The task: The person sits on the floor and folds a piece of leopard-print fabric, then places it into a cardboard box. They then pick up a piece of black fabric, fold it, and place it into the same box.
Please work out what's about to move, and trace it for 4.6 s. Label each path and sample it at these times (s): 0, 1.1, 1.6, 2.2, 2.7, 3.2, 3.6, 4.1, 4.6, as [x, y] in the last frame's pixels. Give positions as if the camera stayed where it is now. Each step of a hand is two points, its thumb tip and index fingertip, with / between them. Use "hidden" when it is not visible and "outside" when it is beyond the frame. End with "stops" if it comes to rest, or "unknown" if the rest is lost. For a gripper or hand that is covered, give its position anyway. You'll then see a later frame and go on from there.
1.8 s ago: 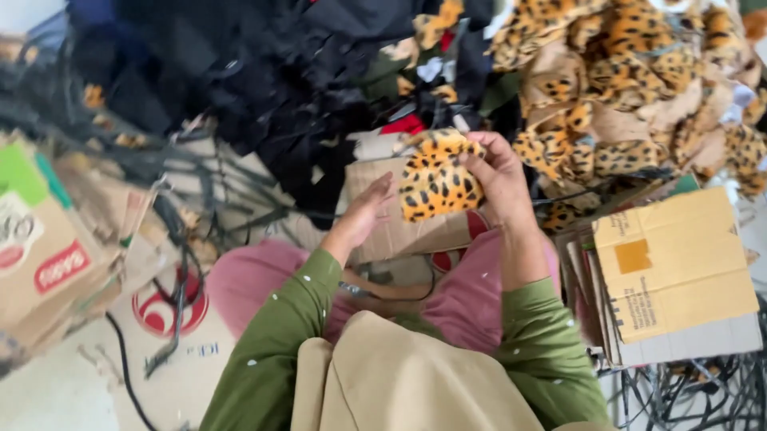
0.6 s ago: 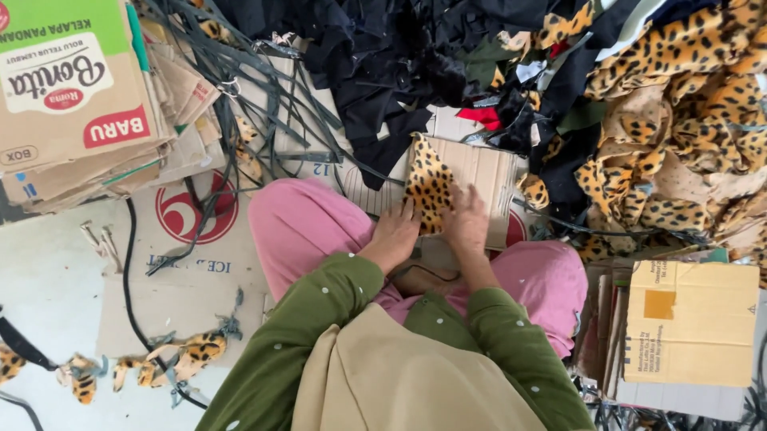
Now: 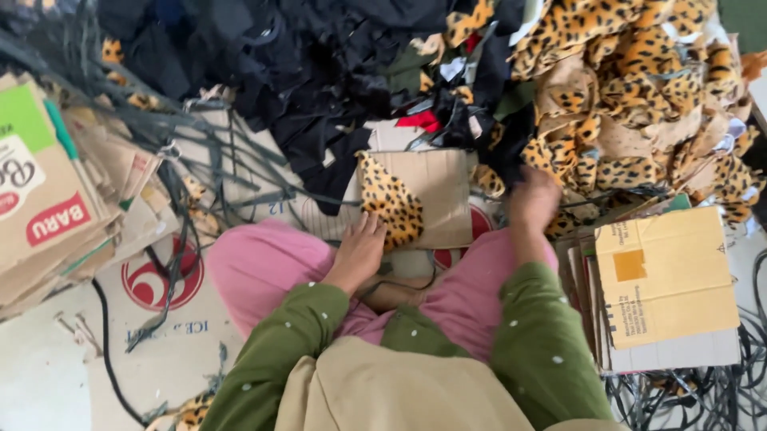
orange leopard-print fabric piece: hidden [412, 205] [420, 201] [443, 183] [443, 179] [447, 186] stops
small black fabric piece: hidden [469, 217] [443, 210] [415, 203] stops
long leopard-print fabric piece: hidden hidden hidden hidden hidden hidden [556, 154] [580, 167] [393, 256]
left hand: [378, 243]/[384, 225] [405, 211]/[399, 189] [392, 203]/[383, 176] [381, 224]/[378, 208] [386, 226]/[385, 207] [395, 248]/[412, 216] [407, 242]/[412, 214] [416, 231]/[417, 206] [388, 226]/[385, 210]
right hand: [517, 182]/[521, 166] [440, 205]/[411, 208] [433, 205]/[458, 185] [456, 201]/[467, 188] [444, 204]/[456, 182] [413, 217]/[418, 193] [521, 186]/[540, 180] [603, 169]/[604, 176] [378, 264]/[389, 234]

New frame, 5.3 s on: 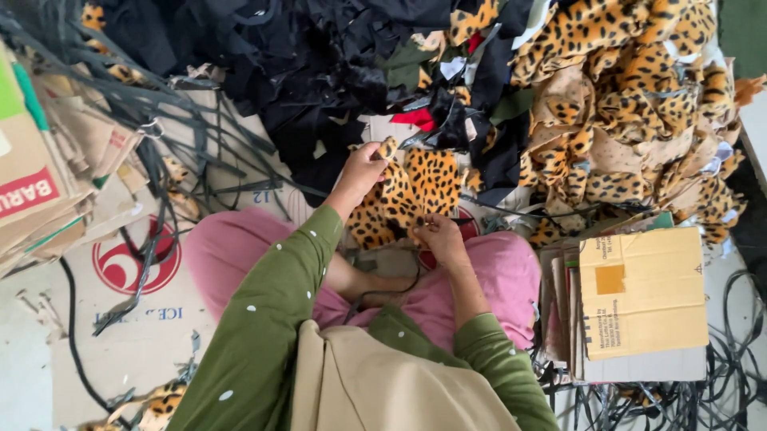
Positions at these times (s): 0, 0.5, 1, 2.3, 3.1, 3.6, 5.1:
long leopard-print fabric piece: [386, 201] [384, 191] [389, 185] [389, 185] [389, 185] [389, 185] hidden
wide leopard-print fabric piece: hidden hidden hidden [391, 240] [344, 226] [346, 225] [390, 185]
small leopard-print fabric scrap: hidden hidden hidden hidden [433, 174] [444, 207] hidden
left hand: [389, 161]/[382, 144] [372, 185]/[372, 154] [430, 213]/[443, 183] [387, 241]/[376, 216] [336, 225]/[334, 211] [335, 220]/[332, 206] [347, 189]/[340, 158]
right hand: [414, 230]/[419, 221] [388, 232]/[382, 204] [499, 189]/[507, 165] [415, 228]/[407, 228] [442, 178]/[455, 177] [431, 238]/[448, 236] [400, 181]/[420, 152]

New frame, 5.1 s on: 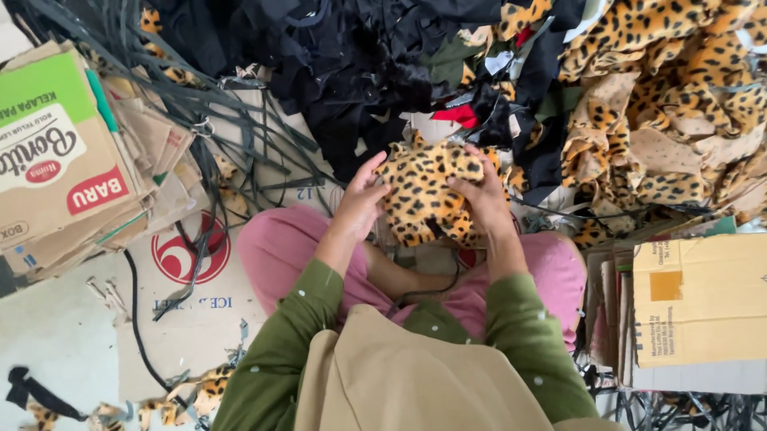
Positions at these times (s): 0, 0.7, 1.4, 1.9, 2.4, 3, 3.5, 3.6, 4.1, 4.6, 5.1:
wide leopard-print fabric piece: [429, 182] [444, 184] stops
leopard-print strip with beige backing: hidden hidden hidden [593, 150] [578, 197] [477, 236] [505, 187] [520, 140] [522, 191] [533, 181] [535, 201]
left hand: [389, 187]/[383, 155] [371, 204]/[369, 184] [421, 241]/[427, 210] [473, 232]/[481, 202] [552, 189]/[543, 179] [409, 237]/[413, 208] [398, 238]/[399, 220] [400, 233]/[402, 218] [452, 236]/[446, 214] [480, 251]/[487, 225] [464, 257]/[473, 227]
right hand: [442, 178]/[462, 149] [455, 173]/[458, 135] [426, 217]/[438, 191] [583, 173]/[588, 167] [528, 241]/[531, 222] [469, 219]/[444, 235] [495, 189]/[505, 202] [511, 179]/[514, 168] [483, 203]/[482, 200] [506, 171]/[508, 168] [498, 255]/[497, 232]

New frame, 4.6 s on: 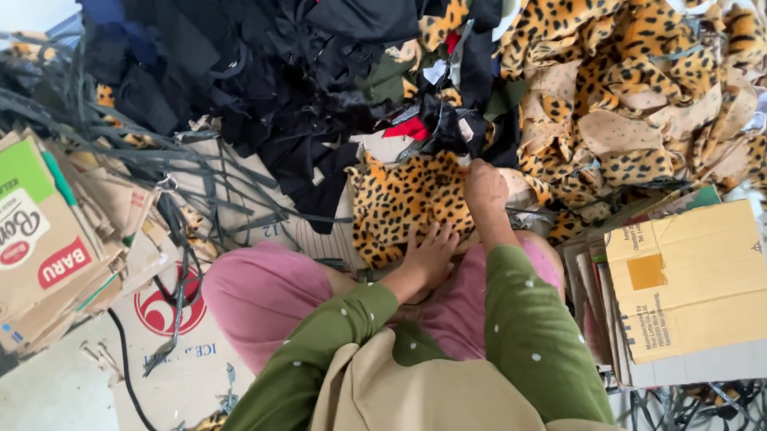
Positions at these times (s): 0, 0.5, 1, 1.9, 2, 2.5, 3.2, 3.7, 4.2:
leopard-print strip with beige backing: [503, 182] [499, 205] [502, 208] [506, 197] [506, 197] hidden hidden hidden hidden
crumpled leopard-print fabric piece: hidden hidden hidden hidden hidden [544, 155] [385, 252] [405, 257] [436, 222]
black fabric scrap: hidden hidden hidden hidden hidden [507, 148] [478, 152] [549, 135] [549, 135]
left hand: [453, 264]/[457, 236] [431, 274]/[437, 242] [420, 275]/[424, 239] [416, 243]/[415, 215] [411, 243]/[410, 213] [395, 247]/[384, 217] [374, 265]/[375, 246] [394, 269]/[396, 241] [377, 267]/[388, 235]
right hand: [473, 177]/[475, 174] [470, 265]/[465, 243] [456, 250]/[451, 239] [413, 202]/[416, 178] [432, 192]/[440, 171] [536, 185]/[535, 179] [452, 186]/[455, 166] [503, 216]/[510, 209] [454, 193]/[465, 177]

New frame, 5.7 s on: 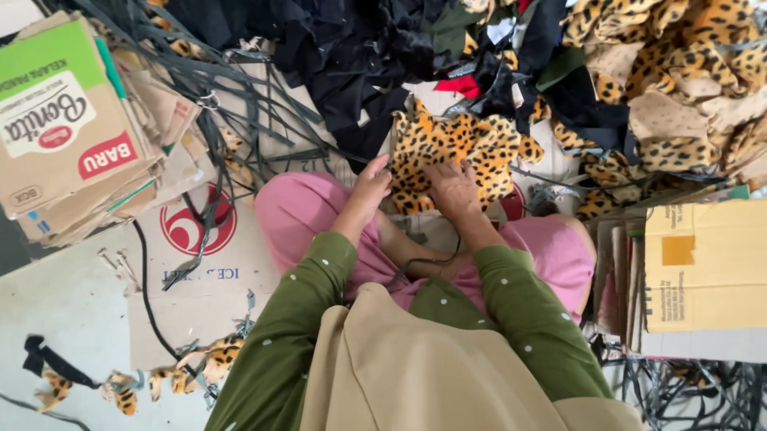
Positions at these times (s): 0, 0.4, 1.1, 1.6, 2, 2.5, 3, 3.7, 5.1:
crumpled leopard-print fabric piece: [434, 170] [452, 157] stops
large leopard-print fabric scrap: hidden hidden hidden hidden hidden [733, 103] [615, 190] [588, 195] [588, 195]
leopard-print fabric piece: hidden hidden hidden hidden hidden hidden hidden [618, 148] [474, 215]
left hand: [391, 174]/[386, 155] [404, 180]/[403, 157] [426, 211]/[433, 180] [475, 211]/[480, 172] [601, 173]/[632, 133] [646, 176]/[663, 131] [563, 169]/[543, 151] [462, 187]/[461, 172] [439, 226]/[445, 200]
right hand: [430, 191]/[427, 171] [434, 193]/[441, 159] [435, 185]/[442, 157] [478, 186]/[478, 155] [612, 145]/[654, 110] [664, 140]/[680, 130] [573, 205]/[569, 186] [614, 163]/[612, 164] [511, 222]/[515, 212]

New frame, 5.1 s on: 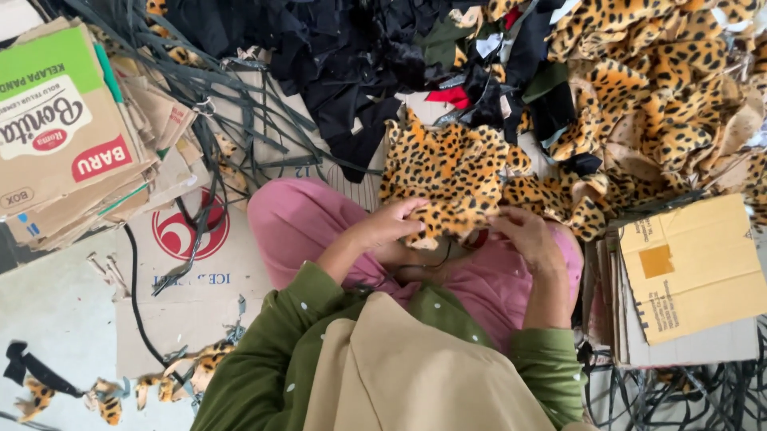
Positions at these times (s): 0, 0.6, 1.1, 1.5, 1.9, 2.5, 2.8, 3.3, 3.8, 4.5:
leopard-print fabric piece: [455, 215] [452, 147] [454, 157] [454, 157] [454, 157] [454, 157] hidden hidden hidden hidden
narrow leopard-print fabric piece: hidden hidden hidden [513, 182] [457, 223] [439, 196] [447, 192] [449, 164] stops
left hand: [421, 226]/[428, 202] [422, 140]/[415, 127] [418, 151]/[420, 125] [425, 174]/[426, 144] [454, 224]/[459, 199] [407, 212]/[401, 203] [394, 199]/[394, 188] [408, 161]/[400, 143] [424, 180]/[414, 159] [434, 196]/[426, 169]
right hand: [490, 222]/[495, 213] [487, 151]/[486, 157] [432, 159]/[444, 133] [495, 206]/[500, 191] [462, 225]/[464, 212] [454, 195]/[461, 180] [479, 175]/[488, 176] [493, 172]/[515, 160] [416, 180]/[427, 153] [554, 188]/[557, 190]

